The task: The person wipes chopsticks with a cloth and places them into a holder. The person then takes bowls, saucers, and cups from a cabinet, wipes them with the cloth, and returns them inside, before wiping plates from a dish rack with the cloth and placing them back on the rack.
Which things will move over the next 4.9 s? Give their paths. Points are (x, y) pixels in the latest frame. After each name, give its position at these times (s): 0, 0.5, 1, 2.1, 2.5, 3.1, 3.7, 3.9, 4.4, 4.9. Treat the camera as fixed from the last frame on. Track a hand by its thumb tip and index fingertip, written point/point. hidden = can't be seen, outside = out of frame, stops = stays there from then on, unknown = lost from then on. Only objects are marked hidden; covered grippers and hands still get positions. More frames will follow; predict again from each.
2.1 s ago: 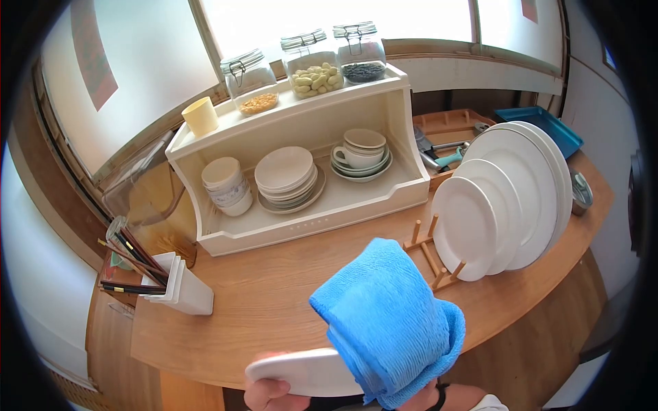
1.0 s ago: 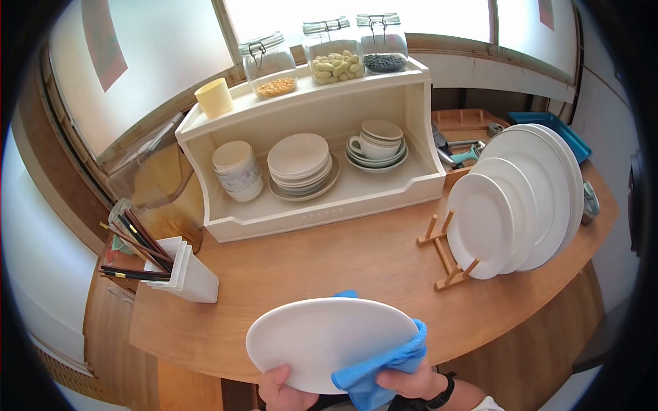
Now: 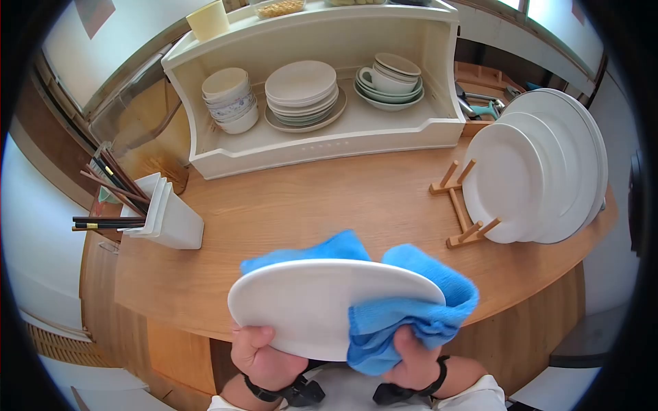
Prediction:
blue cloth: (409, 313) (382, 281) (460, 285) (426, 302) (423, 301) (404, 306) (531, 322) (406, 301) (348, 336) (393, 281)
small white plate: (331, 308) (357, 327) (455, 219) (486, 197) (486, 190) stops
small white plate: (503, 183) (503, 183) (503, 183) (503, 183) (503, 183) (551, 189) (339, 309) (318, 354) (293, 318) (333, 335)
left hand: (268, 332)/(267, 279) (317, 345)/(316, 309) (490, 169)/(523, 158) (505, 160)/(526, 169) (544, 162)/(561, 157) (568, 157)/(579, 175) (281, 306)/(287, 294) (281, 374)/(293, 352) (271, 377)/(273, 339) (242, 369)/(266, 356)
right hand: (389, 334)/(385, 284) (410, 355)/(417, 320) (466, 344)/(474, 316) (434, 376)/(438, 357) (432, 375)/(436, 355) (410, 383)/(410, 359) (468, 382)/(479, 315) (391, 350)/(406, 317) (352, 330)/(342, 296) (364, 328)/(368, 301)

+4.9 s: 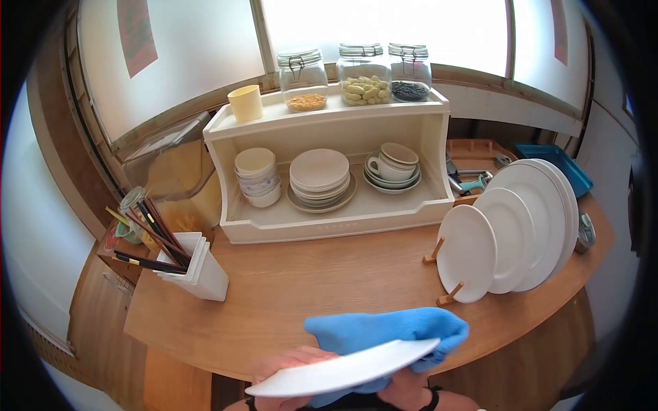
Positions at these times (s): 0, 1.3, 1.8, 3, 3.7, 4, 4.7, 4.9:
blue cloth: (391, 331) (434, 341) (437, 343) (431, 358) (433, 364) (440, 343) (423, 348) (416, 354)
small white plate: (342, 370) (336, 355) (358, 378) (340, 363) (331, 365) (344, 378) (337, 366) (333, 380)
left hand: (279, 382)/(299, 371) (282, 375)/(301, 338) (304, 408)/(341, 366) (261, 373)/(298, 342) (270, 369)/(305, 347) (273, 391)/(306, 357) (276, 384)/(296, 354) (279, 395)/(300, 362)
right hand: (367, 368)/(371, 346) (386, 368)/(385, 334) (396, 366)/(395, 327) (397, 365)/(387, 328) (390, 377)/(376, 342) (392, 388)/(377, 356) (377, 394)/(365, 360) (385, 388)/(374, 353)

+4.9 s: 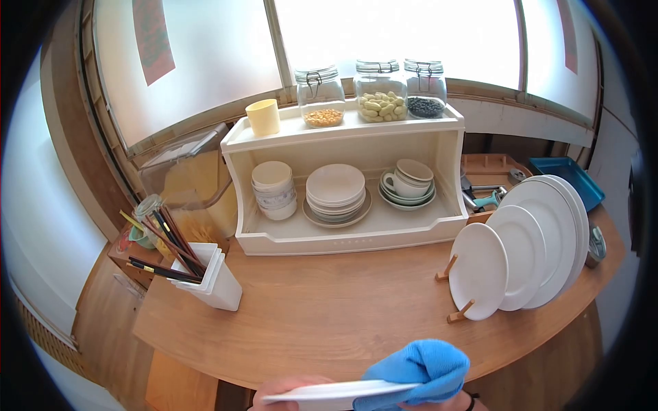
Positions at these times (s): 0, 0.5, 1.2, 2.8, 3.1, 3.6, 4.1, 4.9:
blue cloth: (424, 370) (425, 369) (437, 384) (416, 383) (412, 379) (413, 381) (434, 386) (443, 395)
small white plate: (341, 393) (347, 377) (337, 382) (341, 391) (336, 380) (352, 382) (433, 356) (536, 265)
left hand: (287, 406)/(310, 374) (299, 396)/(321, 374) (262, 381)/(303, 360) (291, 399)/(314, 366) (272, 378)/(305, 357) (292, 391)/(304, 360) (422, 336)/(442, 330) (532, 241)/(546, 241)
right hand: (392, 402)/(383, 369) (387, 403)/(382, 370) (388, 406)/(377, 375) (394, 409)/(369, 390) (376, 407)/(364, 391) (395, 395)/(403, 372) (415, 403)/(431, 376) (435, 406)/(442, 389)

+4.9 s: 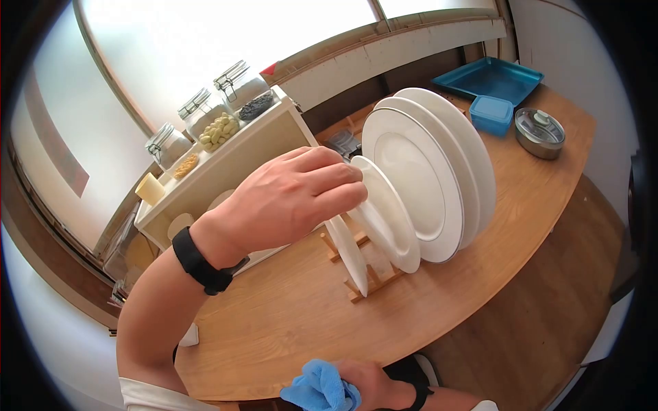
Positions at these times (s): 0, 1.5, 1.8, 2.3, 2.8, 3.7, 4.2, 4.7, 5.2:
blue cloth: (321, 387) (320, 380) (319, 380) (315, 387) (313, 374) (213, 324) (206, 352) (180, 324) (223, 364)
small white plate: (372, 224) (339, 234) stops
medium white plate: (391, 211) (397, 227) (395, 225) (287, 209) (216, 318) (206, 335) (207, 334) (216, 352) (211, 349)
left hand: (337, 203)/(356, 194) (385, 199)/(410, 196) (378, 206)/(387, 209) (231, 219)/(233, 190) (187, 344)/(184, 323) (169, 369)/(185, 344) (166, 375)/(186, 349) (175, 374)/(185, 352) (175, 384)/(189, 361)
right hand: (315, 400)/(316, 382) (326, 398)/(321, 375) (327, 400)/(323, 374) (313, 400)/(312, 380) (293, 404)/(283, 377) (220, 367)/(193, 342) (220, 386)/(192, 367) (200, 343)/(172, 320) (225, 398)/(217, 344)

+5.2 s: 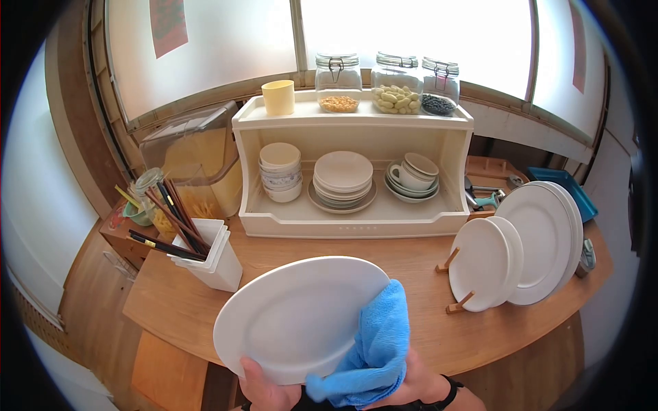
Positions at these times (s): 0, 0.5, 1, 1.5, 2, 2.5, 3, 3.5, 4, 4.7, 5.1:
blue cloth: (372, 349) (371, 348) (400, 343) (366, 355) (358, 363) (415, 345) (439, 334) (349, 343) (434, 338) (442, 335) (436, 360)
medium white plate: (303, 320) (328, 335) (334, 337) (348, 313) (352, 340) (353, 359) (361, 362) (376, 353) (358, 366) (370, 357) (392, 357)
left hand: (237, 357)/(254, 324) (277, 382)/(281, 340) (260, 362)/(266, 327) (290, 381)/(284, 324) (302, 387)/(311, 347) (291, 384)/(305, 338) (279, 368)/(276, 328) (319, 399)/(326, 361) (311, 384)/(329, 357) outside/(290, 351) (384, 371)/(396, 360)
right hand: (355, 393)/(367, 323) (373, 365)/(368, 322) (375, 366)/(389, 325) (371, 356)/(366, 326) (361, 363)/(357, 340) (375, 369)/(382, 343) (395, 365)/(412, 323) (368, 359)/(363, 338) (401, 355)/(409, 332) (404, 355)/(417, 329) (421, 359)/(446, 340)

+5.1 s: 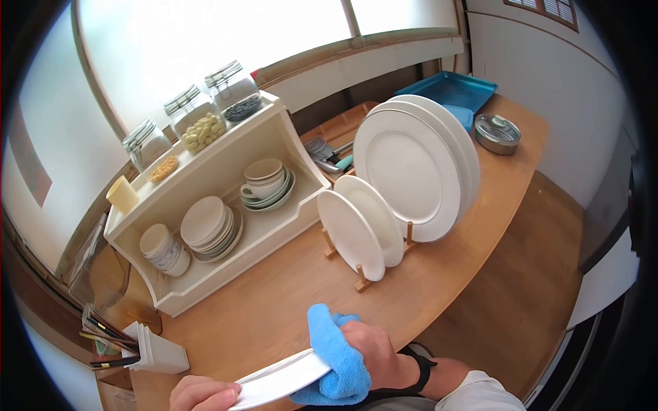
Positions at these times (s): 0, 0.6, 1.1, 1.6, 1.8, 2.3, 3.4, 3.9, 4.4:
blue cloth: (335, 362) (385, 349) (369, 343) (364, 334) (363, 333) (364, 327) (365, 333) (358, 342) (383, 320)
medium white plate: (280, 378) (308, 254) (403, 169) (406, 184) (402, 187) (402, 201) (401, 207) stops
large white plate with thin dark rim: (407, 176) (407, 176) (407, 176) (407, 176) (407, 176) (407, 176) (416, 187) (392, 149) (190, 250)
left hand: (244, 400)/(234, 391) (230, 222)/(216, 192) (370, 125)/(386, 112) (387, 157)/(402, 147) (386, 162)/(398, 154) (394, 178)/(406, 169) (407, 153)/(419, 145) (368, 110)/(379, 93) (115, 310)/(77, 280)
right hand: (323, 364)/(328, 341) (369, 363)/(374, 339) (376, 378)/(380, 345) (377, 371)/(377, 350) (377, 371)/(374, 349) (383, 376)/(380, 348) (379, 374)/(381, 345) (368, 375)/(372, 359) (367, 357)/(368, 339)

